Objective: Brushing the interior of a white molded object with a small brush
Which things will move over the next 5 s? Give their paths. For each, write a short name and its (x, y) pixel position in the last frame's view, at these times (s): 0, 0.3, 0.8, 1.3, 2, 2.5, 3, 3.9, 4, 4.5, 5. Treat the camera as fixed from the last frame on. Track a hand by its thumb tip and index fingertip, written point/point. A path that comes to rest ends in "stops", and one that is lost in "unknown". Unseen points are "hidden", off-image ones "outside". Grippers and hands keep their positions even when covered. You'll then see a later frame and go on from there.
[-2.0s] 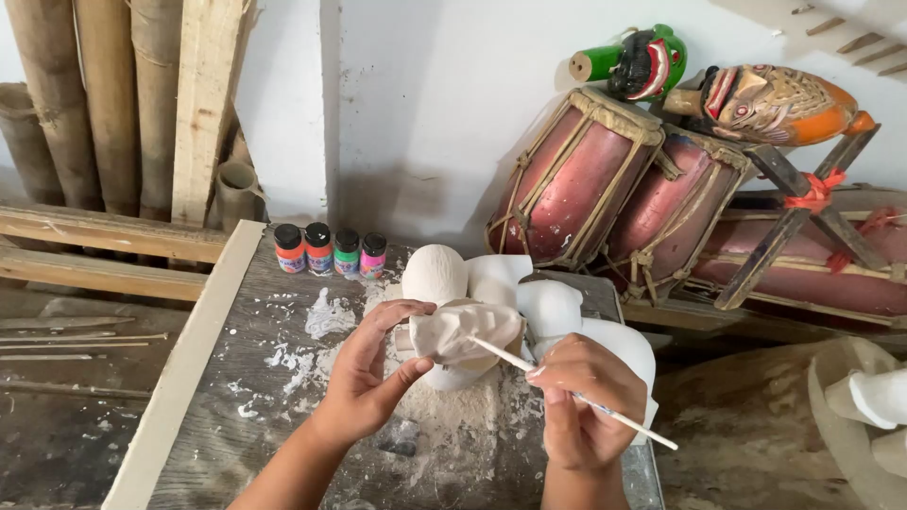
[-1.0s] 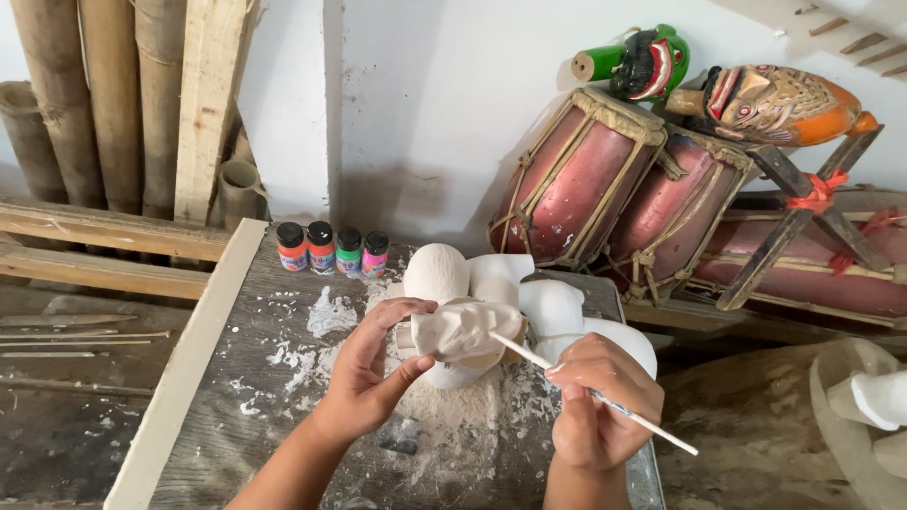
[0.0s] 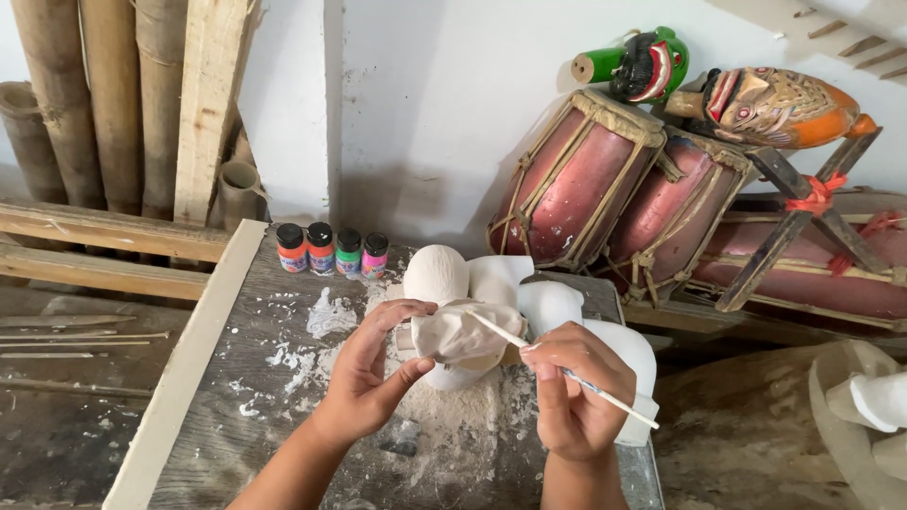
white carved puppet head: (459, 331) (459, 331) (459, 331) (460, 330) (461, 332) (451, 320) (467, 314) (478, 317) (481, 311) (477, 306) (460, 308)
small white paintbrush: (563, 370) (580, 382) (563, 373) (578, 393) (567, 379) (610, 379) (607, 391) (612, 385) (601, 373) (586, 404) (571, 404)
left hand: (428, 362)/(422, 314) (427, 360)/(422, 313) (428, 360)/(423, 314) (429, 360)/(425, 311) (428, 360)/(425, 313) (418, 349)/(413, 300) (432, 343)/(431, 293) (445, 344)/(442, 291) (450, 342)/(444, 290) (442, 339)/(435, 280) (424, 329)/(430, 284)
right hand: (544, 361)/(527, 359) (560, 377)/(542, 373) (545, 363)/(526, 362) (558, 392)/(538, 387) (547, 372)/(528, 368) (597, 375)/(575, 370) (600, 384)/(571, 379) (598, 386)/(587, 359) (599, 379)/(578, 348) (580, 401)/(557, 384) (562, 400)/(547, 377)

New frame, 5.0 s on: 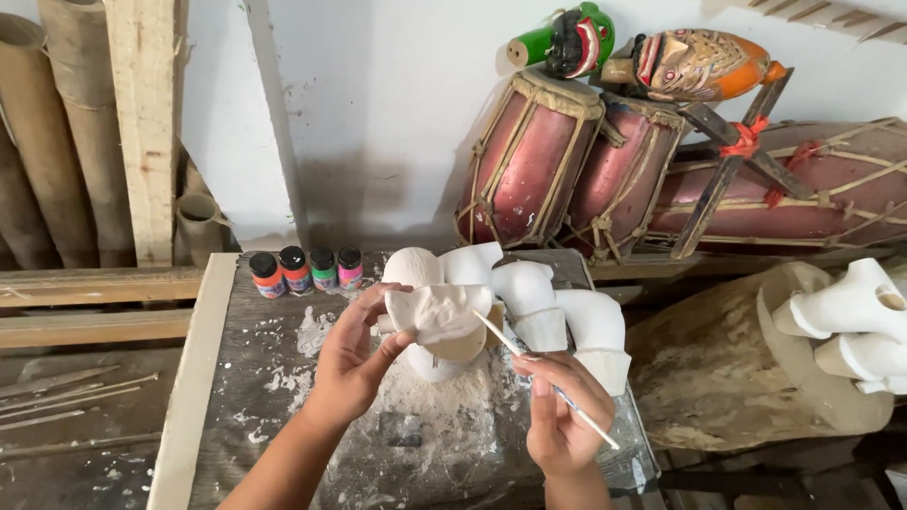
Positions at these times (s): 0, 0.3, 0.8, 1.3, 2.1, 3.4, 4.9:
white carved puppet head: (437, 312) (429, 311) (430, 313) (412, 312) (413, 319) (428, 326) (426, 327)
small white paintbrush: (546, 380) (542, 376) (546, 359) (498, 318) (481, 341) (545, 335) (528, 346)
left hand: (407, 337)/(405, 295) (401, 337)/(397, 296) (401, 340)/(394, 296) (392, 338)/(371, 288) (384, 347)/(377, 298) (401, 354)/(393, 313) (397, 356)/(388, 313)
right hand: (538, 378)/(523, 360) (534, 369)/(516, 360) (542, 358)/(519, 349) (491, 324)/(495, 324) (471, 354)/(467, 352) (550, 341)/(545, 327) (530, 355)/(521, 337)

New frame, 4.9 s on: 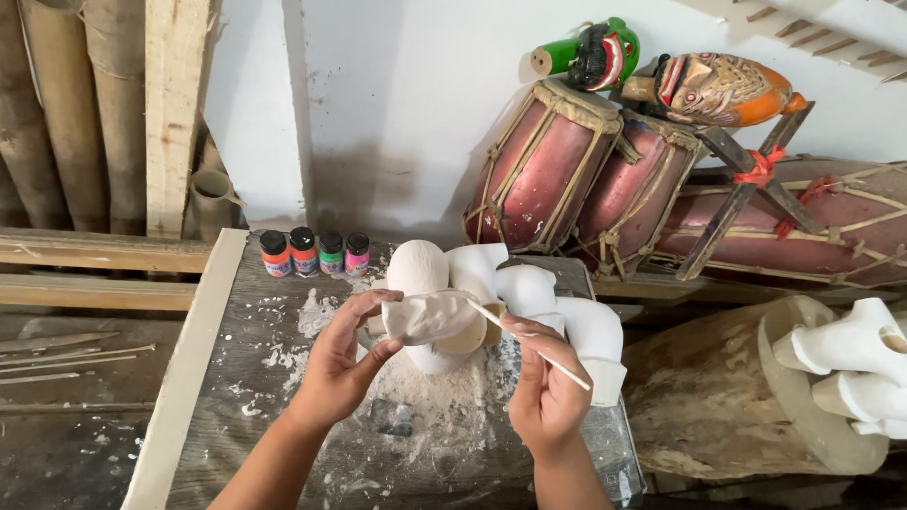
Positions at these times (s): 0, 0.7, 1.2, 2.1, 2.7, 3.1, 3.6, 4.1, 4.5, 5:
white carved puppet head: (428, 317) (429, 318) (428, 316) (428, 317) (431, 319) (432, 320) (436, 325) (441, 328) (444, 329) (419, 321)
small white paintbrush: (527, 344) (531, 351) (523, 347) (554, 345) (539, 352) (537, 358) (551, 351) (547, 349) (556, 344) (479, 311)
left hand: (397, 343)/(393, 300) (399, 342)/(395, 300) (396, 342)/(392, 299) (396, 342)/(394, 300) (397, 343)/(396, 302) (399, 345)/(396, 303) (410, 356)/(405, 313) (413, 367)/(418, 342) (416, 366)/(418, 335) (388, 339)/(391, 300)
right hand: (528, 353)/(521, 335) (535, 364)/(527, 348) (525, 355)/(513, 342) (562, 351)/(557, 342) (545, 362)/(539, 353) (537, 364)/(531, 356) (554, 356)/(551, 347) (551, 355)/(545, 344) (562, 352)/(557, 338) (466, 314)/(465, 312)

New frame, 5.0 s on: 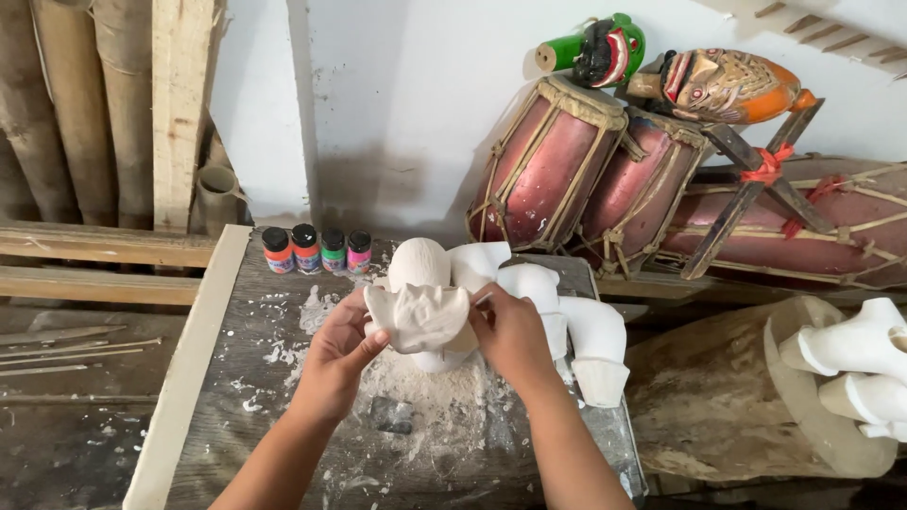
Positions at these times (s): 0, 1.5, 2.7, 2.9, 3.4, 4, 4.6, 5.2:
white carved puppet head: (418, 317) (439, 325) (435, 321) (423, 323) (409, 323) (409, 321) (410, 329) (419, 334)
small white paintbrush: (479, 307) (557, 340) (562, 329) (574, 306) (474, 318) (492, 324) (542, 308) (524, 322)
left hand: (387, 335)/(391, 296) (415, 366)/(404, 322) (408, 362)/(401, 323) (391, 349)/(390, 309) (377, 341)/(380, 300) (373, 325)/(372, 289) (363, 321)/(374, 304) (381, 317)/(380, 300)
right hand: (466, 310)/(465, 308) (560, 341)/(571, 338) (570, 332)/(581, 331) (591, 303)/(596, 306) (463, 327)/(468, 334) (485, 327)/(480, 316) (567, 301)/(558, 299) (547, 305)/(529, 301)

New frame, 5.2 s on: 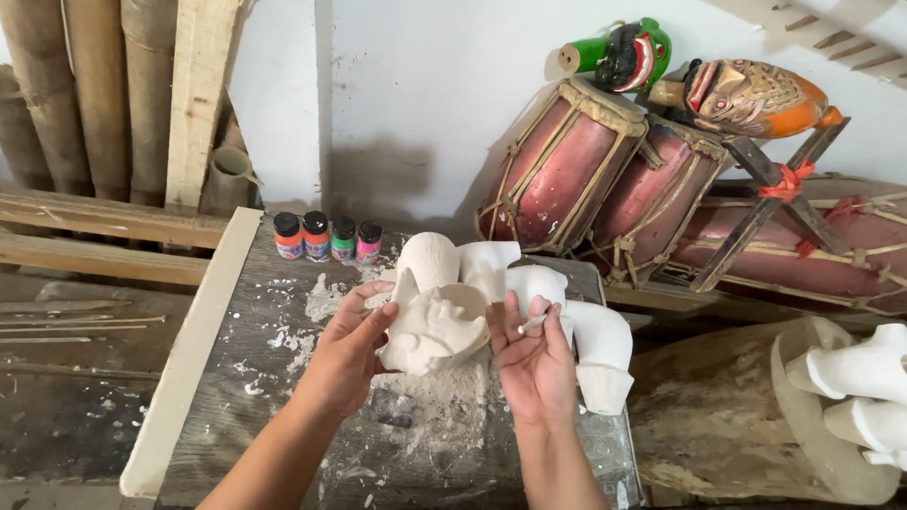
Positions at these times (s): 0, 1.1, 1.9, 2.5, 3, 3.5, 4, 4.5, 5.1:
white carved puppet head: (428, 329) (423, 327) (435, 348) (435, 353) (437, 356) stops
small white paintbrush: (533, 323) (527, 334) (519, 313) (513, 337) (525, 335) (542, 337) (522, 324) (546, 300) (516, 346)
left hand: (391, 308)/(390, 291) (431, 379)/(397, 286) (437, 402)/(417, 297) (437, 404)/(416, 299) (437, 408)/(417, 303) stops
right hand: (557, 308)/(540, 303) (562, 322)/(548, 320) (522, 315)/(545, 300) (509, 342)/(537, 335) (522, 338)/(549, 331) (533, 337)/(567, 336) (523, 326)/(554, 307) (544, 295)/(576, 291) (502, 345)/(544, 339)

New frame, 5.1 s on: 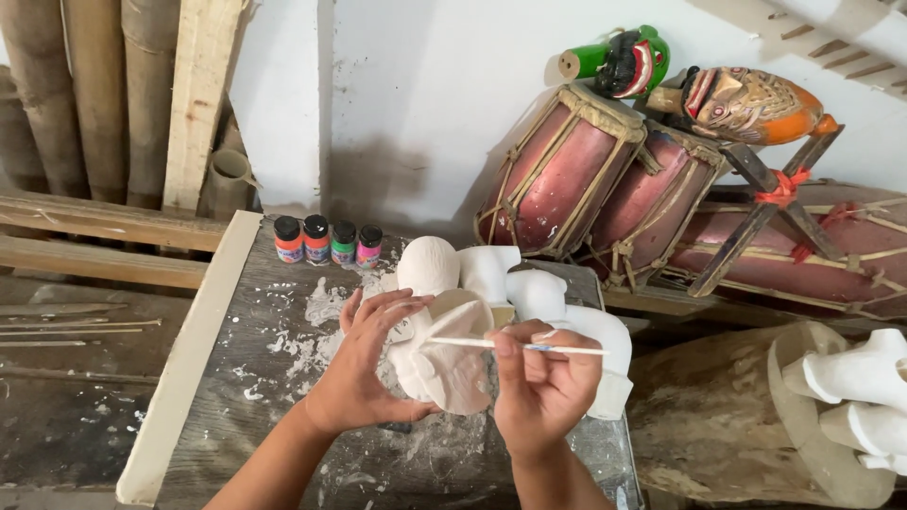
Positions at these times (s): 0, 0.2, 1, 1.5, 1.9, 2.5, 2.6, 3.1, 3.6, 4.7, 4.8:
white carved puppet head: (439, 361) (439, 361) (437, 360) (428, 353) (423, 346) (421, 345) (421, 347) (428, 353) (428, 353) (434, 361) (434, 362)
small white paintbrush: (517, 346) (544, 324) (563, 325) (510, 296) (476, 308) (495, 308) (510, 301) (535, 319) (550, 323) (554, 319) (565, 318)
left hand: (439, 415)/(420, 309) (438, 415)/(419, 309) (434, 414)/(416, 310) (425, 411)/(403, 305) (418, 395)/(391, 293) (419, 396)/(391, 295) (416, 398)/(390, 294) (422, 410)/(399, 302) (421, 407)/(400, 300) (427, 414)/(405, 307) (427, 414)/(406, 308)
right hand: (503, 345)/(545, 338) (532, 323)/(568, 322) (556, 321)/(596, 319) (499, 291)/(513, 295) (463, 312)/(476, 318) (473, 307)/(486, 316) (504, 293)/(520, 295) (541, 318)/(549, 321) (550, 321)/(565, 326) (557, 314)/(564, 325) (572, 313)/(579, 322)

